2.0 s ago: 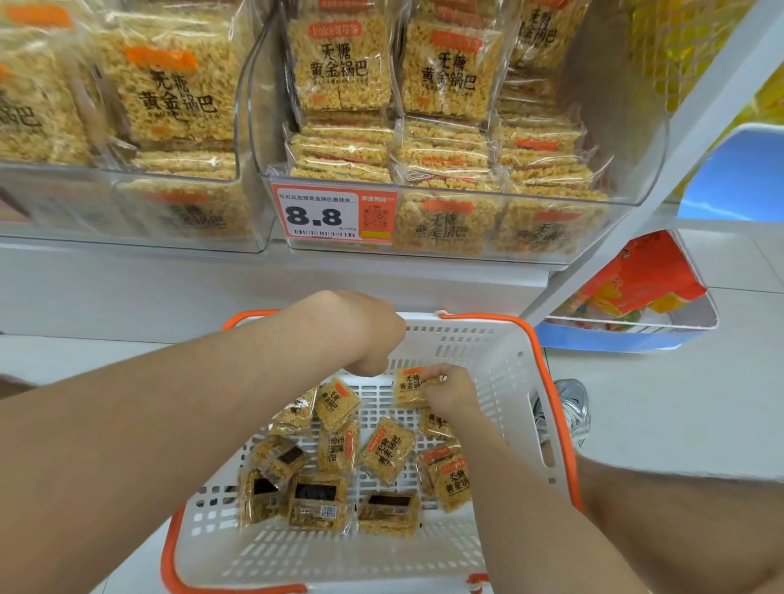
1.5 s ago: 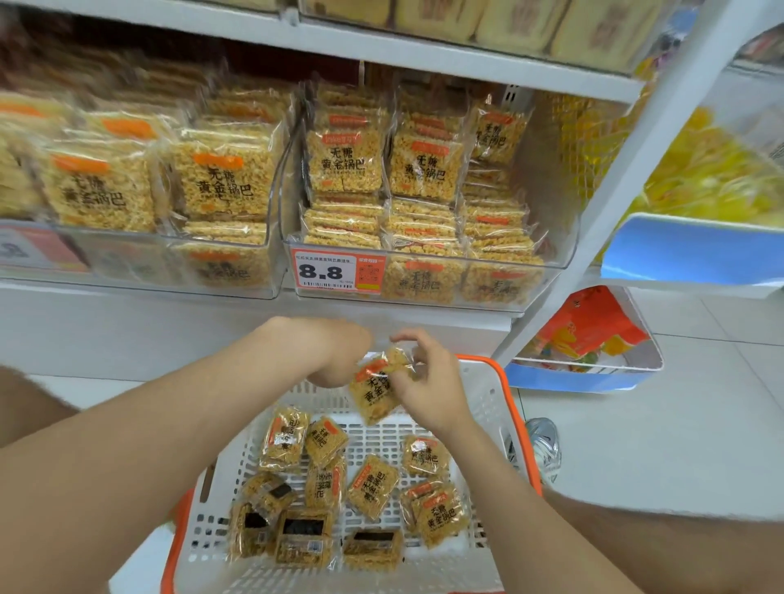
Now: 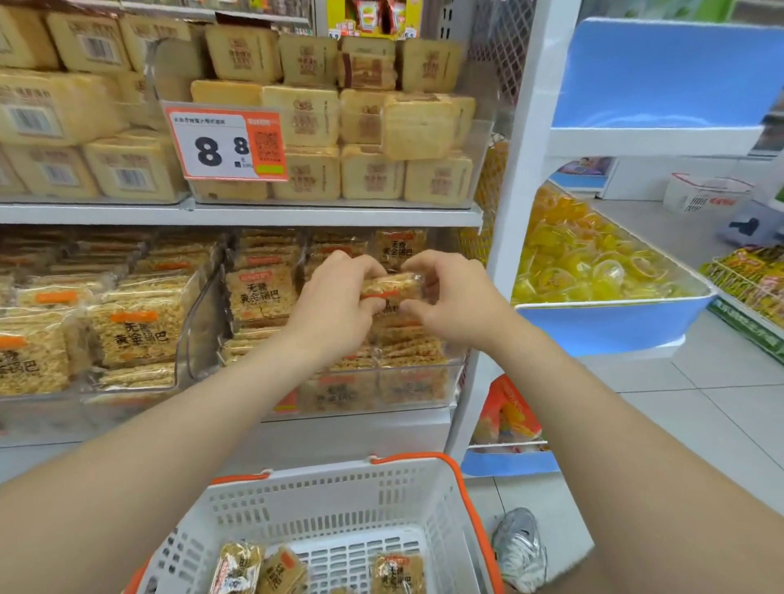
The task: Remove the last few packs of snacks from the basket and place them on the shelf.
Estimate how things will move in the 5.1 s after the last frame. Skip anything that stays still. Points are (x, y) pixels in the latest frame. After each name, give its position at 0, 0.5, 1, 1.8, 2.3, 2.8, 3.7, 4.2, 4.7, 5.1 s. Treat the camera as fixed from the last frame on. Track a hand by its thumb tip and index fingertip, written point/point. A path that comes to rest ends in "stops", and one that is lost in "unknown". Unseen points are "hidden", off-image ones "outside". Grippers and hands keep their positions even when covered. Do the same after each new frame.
rice cracker pack with orange label: outside outside outside outside outside outside (264, 585) (286, 516) (289, 506) (256, 492)
left hand: (384, 297)/(386, 273) (398, 251)/(403, 237) (386, 240)/(390, 219) (382, 285)/(394, 265) (310, 505)/(309, 514) outside (248, 565)/(241, 555) (243, 502)/(255, 506) (285, 542)/(291, 512) (252, 524)/(261, 501)
right hand: (404, 301)/(402, 272) (461, 277)/(470, 278) (447, 288)/(452, 285) (431, 299)/(428, 297) (349, 506)/(351, 516) outside (286, 575)/(293, 552) (304, 530)/(305, 516) (291, 490)/(291, 470) (301, 487)/(295, 467)

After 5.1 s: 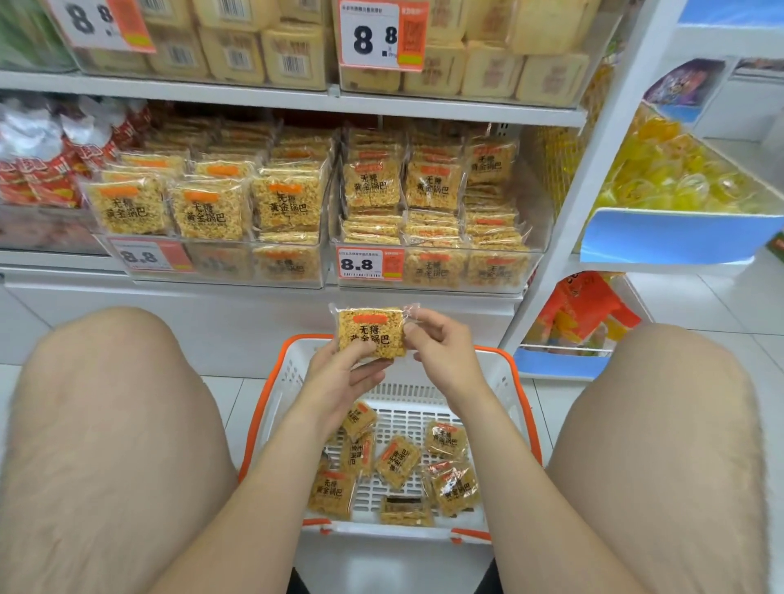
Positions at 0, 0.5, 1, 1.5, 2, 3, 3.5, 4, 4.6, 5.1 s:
rice cracker pack with orange label: (370, 332) (422, 237) (487, 164) (478, 164) (479, 169) (490, 172) stops
rice cracker pack with orange label: (454, 486) (454, 486) (454, 486) (454, 486) (454, 486) (454, 486) (454, 486) (443, 489) (418, 398) (412, 348)
left hand: (373, 347)/(375, 337) (436, 256)/(429, 233) (468, 228)/(455, 189) (468, 224)/(452, 199) (467, 225)/(449, 217) (421, 317)/(420, 317) unknown
right hand: (410, 326)/(405, 313) (443, 245)/(444, 217) (520, 167)/(517, 151) (507, 179)/(503, 178) (502, 184)/(496, 151) (436, 315)/(443, 320) (457, 451)/(456, 442) (471, 483)/(450, 476) (429, 382)/(409, 376) (445, 338)/(424, 330)

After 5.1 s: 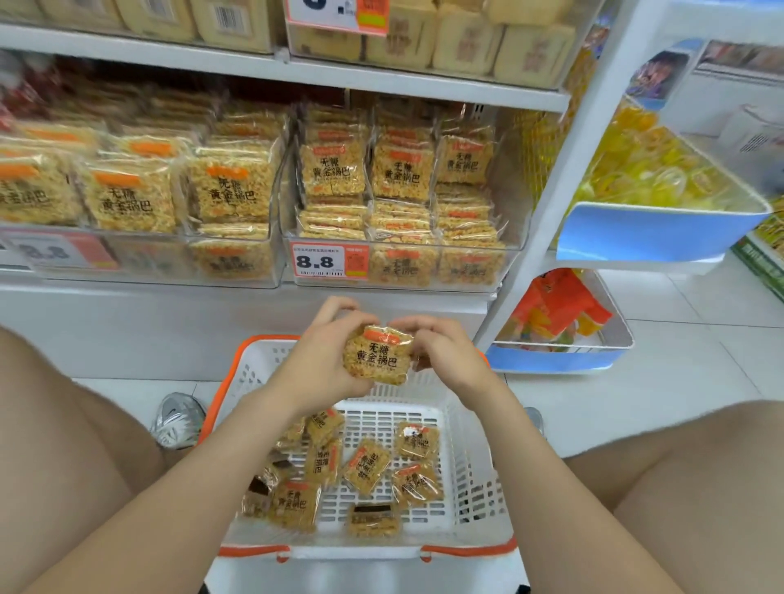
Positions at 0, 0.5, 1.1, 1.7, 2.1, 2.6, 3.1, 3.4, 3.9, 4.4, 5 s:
rice cracker pack with orange label: (379, 354) (425, 212) (456, 158) (454, 161) (466, 161) stops
rice cracker pack with orange label: (366, 465) (366, 465) (366, 465) (366, 465) (366, 465) (366, 465) (366, 465) (366, 465) (366, 465) (361, 470) (357, 382)
left hand: (375, 384)/(381, 323) (394, 258)/(391, 153) (414, 209)/(396, 190) (408, 215)/(405, 186) (410, 210)/(406, 179) (407, 203)/(400, 191) (384, 251)/(382, 241) (370, 335)/(360, 338) (297, 443)/(298, 450) (290, 432)/(298, 441) (345, 408)/(347, 357)
right hand: (415, 343)/(391, 334) (421, 195)/(437, 185) (493, 158)/(482, 144) (480, 169)/(491, 136) (472, 203)/(460, 144) (441, 196)/(440, 184) (413, 271)/(415, 281) (400, 377)/(403, 390) (393, 461)/(380, 463) (375, 465)/(369, 441) (362, 359)/(365, 340)

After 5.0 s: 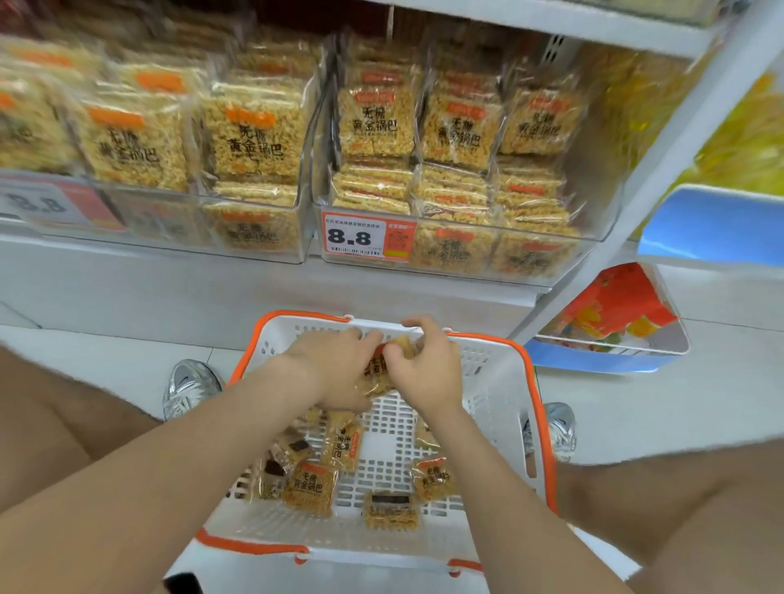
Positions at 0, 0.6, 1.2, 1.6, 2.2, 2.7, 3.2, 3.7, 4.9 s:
rice cracker pack with orange label: (383, 367) (420, 206) (444, 164) (467, 160) (538, 109) (531, 127) (549, 131) stops
left hand: (372, 401)/(376, 342) (429, 243)/(428, 158) (437, 193)/(428, 89) (467, 184)/(447, 81) (485, 169)/(480, 129) (471, 178)/(434, 137) (446, 163)/(429, 147) (415, 362)/(416, 360) (358, 470)/(360, 479)
right hand: (394, 348)/(399, 325) (464, 166)/(460, 134) (488, 157)/(473, 130) (464, 136)/(465, 113) (587, 112)/(568, 94) (574, 116)/(579, 94) (523, 136)/(519, 126) (438, 390)/(436, 394) (458, 489)/(440, 474)

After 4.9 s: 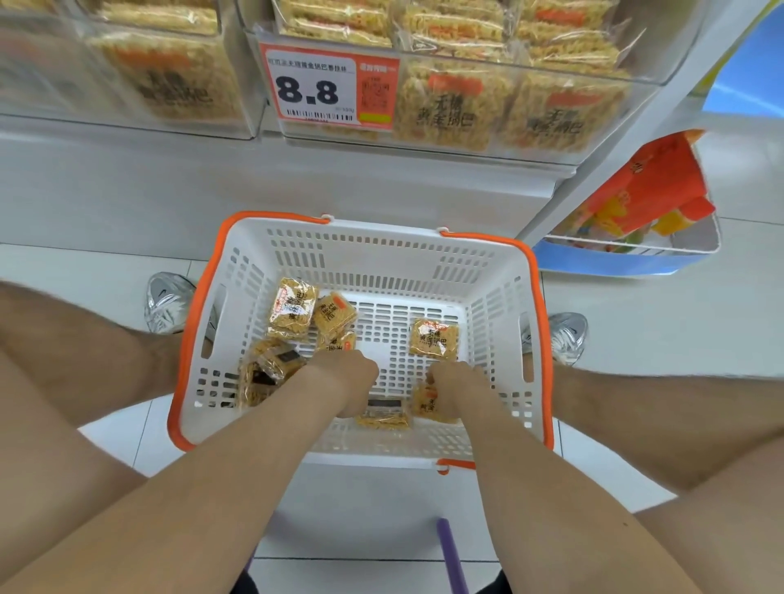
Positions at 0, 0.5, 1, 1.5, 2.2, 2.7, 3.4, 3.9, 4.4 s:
rice cracker pack with orange label: (431, 399) (400, 313) (373, 229) (372, 15) outside stops
rice cracker pack with orange label: (383, 413) (383, 413) (383, 413) (383, 413) (383, 413) (383, 413) (383, 413) (368, 406) (360, 378)
left hand: (348, 382)/(351, 391) (394, 353)/(397, 270) (361, 267)/(350, 182) (308, 88)/outside (288, 85)/(276, 9) (296, 74)/outside (319, 289)/(314, 273) (302, 303)/(306, 314) (302, 288)/(320, 297)
right hand: (453, 396)/(435, 383) (414, 294)/(400, 282) (430, 240)/(414, 189) outside outside outside (389, 261)/(365, 274) (374, 403)/(355, 399) (379, 392)/(339, 366)

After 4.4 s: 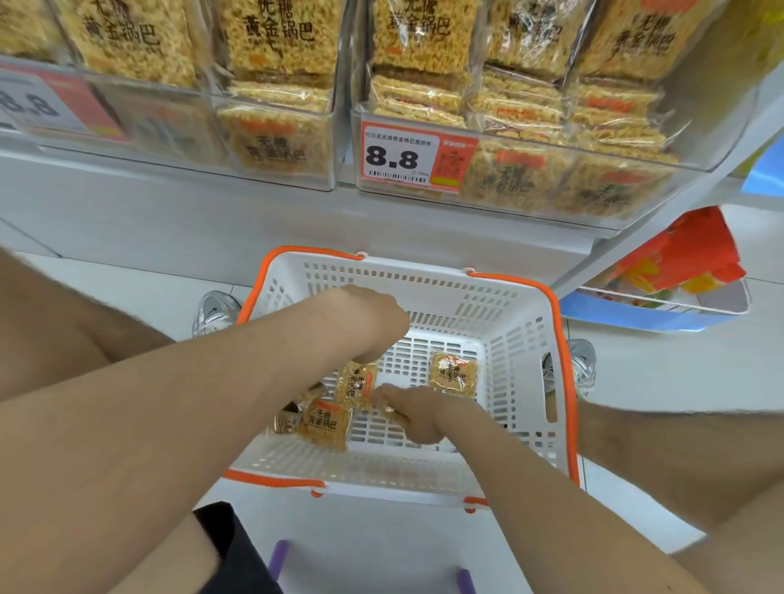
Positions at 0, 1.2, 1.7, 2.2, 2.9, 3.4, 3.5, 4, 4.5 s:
rice cracker pack with orange label: (393, 413) (476, 77) (554, 24) (533, 34) (543, 34) stops
rice cracker pack with orange label: (453, 375) (453, 375) (453, 375) (453, 375) (453, 375) (453, 375) (451, 371) (436, 371) (428, 322)
left hand: (356, 324)/(369, 333) (448, 137)/outside (515, 124)/(471, 10) (515, 137)/(472, 46) (462, 271)/(448, 266) (397, 347)/(391, 351) (387, 349)/(381, 355) (378, 352)/(373, 360) (412, 375)/(415, 285)
right hand: (411, 428)/(373, 400) (497, 44)/(473, 29) (592, 7)/outside (574, 21)/outside (518, 253)/(516, 271) (481, 365)/(479, 370) (480, 371)/(476, 367) (449, 381)/(456, 382) (431, 310)/(434, 310)

